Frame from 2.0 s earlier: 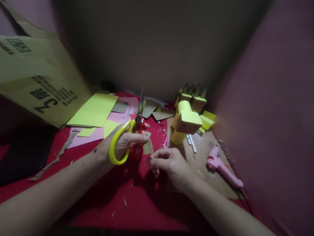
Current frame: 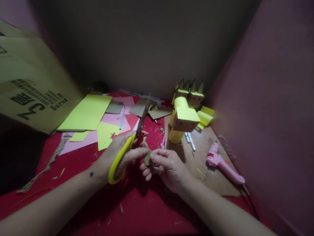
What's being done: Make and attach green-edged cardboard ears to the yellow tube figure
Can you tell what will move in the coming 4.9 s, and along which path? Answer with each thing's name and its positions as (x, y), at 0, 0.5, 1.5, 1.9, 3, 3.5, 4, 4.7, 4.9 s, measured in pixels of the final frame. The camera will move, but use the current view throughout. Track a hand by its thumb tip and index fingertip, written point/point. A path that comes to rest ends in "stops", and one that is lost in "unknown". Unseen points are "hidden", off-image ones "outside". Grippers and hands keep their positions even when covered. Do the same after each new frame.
red and yellow scissors: (138, 131) (138, 133) (134, 131) (139, 134) (139, 138) (136, 135) (137, 136) (144, 138) (142, 136)
pointed cardboard ear: (147, 157) (146, 149) (144, 153) (146, 156) (144, 158) (138, 157) (140, 156) (146, 162) (148, 161)
pointed cardboard ear: (149, 158) (149, 156) (153, 150) (153, 151) (153, 153) (159, 149) (158, 153) (151, 158) (152, 158)
left hand: (153, 150)/(146, 143) (149, 149)/(147, 137) (146, 149)/(142, 143) (147, 152)/(146, 139) (147, 152)/(148, 149) (143, 146)/(143, 143) (145, 154)/(142, 147) (152, 158)/(149, 149) (151, 152)/(149, 144)
right hand: (149, 154)/(146, 162) (152, 153)/(147, 158) (152, 157)/(156, 155) (150, 157)/(155, 156) (144, 160)/(147, 156) (153, 148)/(159, 152) (152, 154)/(156, 154) (144, 162)/(146, 164) (144, 163)/(147, 162)

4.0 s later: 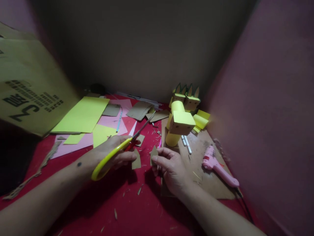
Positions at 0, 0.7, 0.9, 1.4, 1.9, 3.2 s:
red and yellow scissors: (133, 139) (140, 141) (139, 139) (141, 140) stops
pointed cardboard ear: (136, 160) (143, 165) (144, 165) (144, 166) (145, 164) (146, 164)
pointed cardboard ear: (154, 156) (147, 162) stops
left hand: (141, 157)/(139, 151) (148, 161)/(146, 152) (148, 156)/(146, 147) (148, 162)/(144, 153) (148, 161)/(142, 156) (152, 161)/(148, 148)
right hand: (148, 157)/(153, 158) (140, 165)/(142, 167) (140, 167)/(143, 166) (140, 169)/(140, 165) (146, 161)/(142, 163) (145, 160)/(145, 166)

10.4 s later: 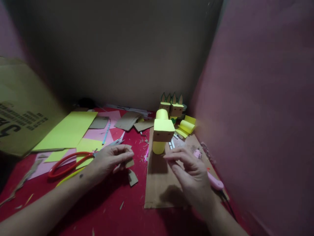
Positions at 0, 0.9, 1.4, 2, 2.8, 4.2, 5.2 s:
pointed cardboard ear: (129, 161) (134, 163) (130, 174) (120, 174) (125, 169) (125, 180) (157, 116)
pointed cardboard ear: (132, 178) (132, 178) (132, 178) (131, 175) (128, 162) (124, 171) (170, 117)
left hand: (136, 151)/(129, 158) (136, 156)/(134, 162) (135, 161)/(133, 166) (123, 166)/(121, 166) (125, 169)/(119, 175) (127, 179)/(129, 175) (159, 118)/(156, 122)
right hand: (170, 161)/(163, 162) (164, 176)/(156, 176) (147, 183)/(142, 186) (136, 182)/(135, 168) (131, 166)/(136, 164) (119, 181)/(130, 184) (170, 117)/(171, 121)

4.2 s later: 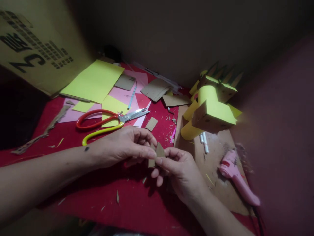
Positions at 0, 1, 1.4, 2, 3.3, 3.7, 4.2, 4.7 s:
pointed cardboard ear: (152, 157) (224, 91) (213, 93) (202, 95) (207, 95) (214, 95) (215, 95) (217, 95)
pointed cardboard ear: (160, 153) (239, 100) (237, 102) (232, 102) stops
left hand: (157, 158)/(155, 151) (224, 95)/(211, 101) unknown
right hand: (149, 159)/(156, 163) (236, 98)/(232, 105) (232, 103)/(228, 108) (226, 105)/(222, 106) (224, 103)/(222, 106) (226, 103)/(223, 106) stops

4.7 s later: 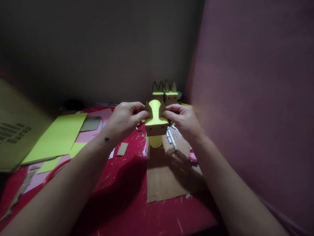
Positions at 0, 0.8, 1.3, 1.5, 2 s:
pointed cardboard ear: (148, 111) (131, 104) (124, 169) (124, 171) (122, 172)
pointed cardboard ear: (162, 111) (169, 105) (138, 172) stops
left hand: (148, 113)/(147, 119) (134, 111)/(130, 117) (131, 166)/(128, 165) (131, 166)/(127, 165) (120, 160)/(122, 161)
right hand: (159, 112)/(161, 113) (168, 111)/(167, 119) (142, 174)/(136, 163) (139, 174)/(134, 165) (167, 144)/(171, 138)

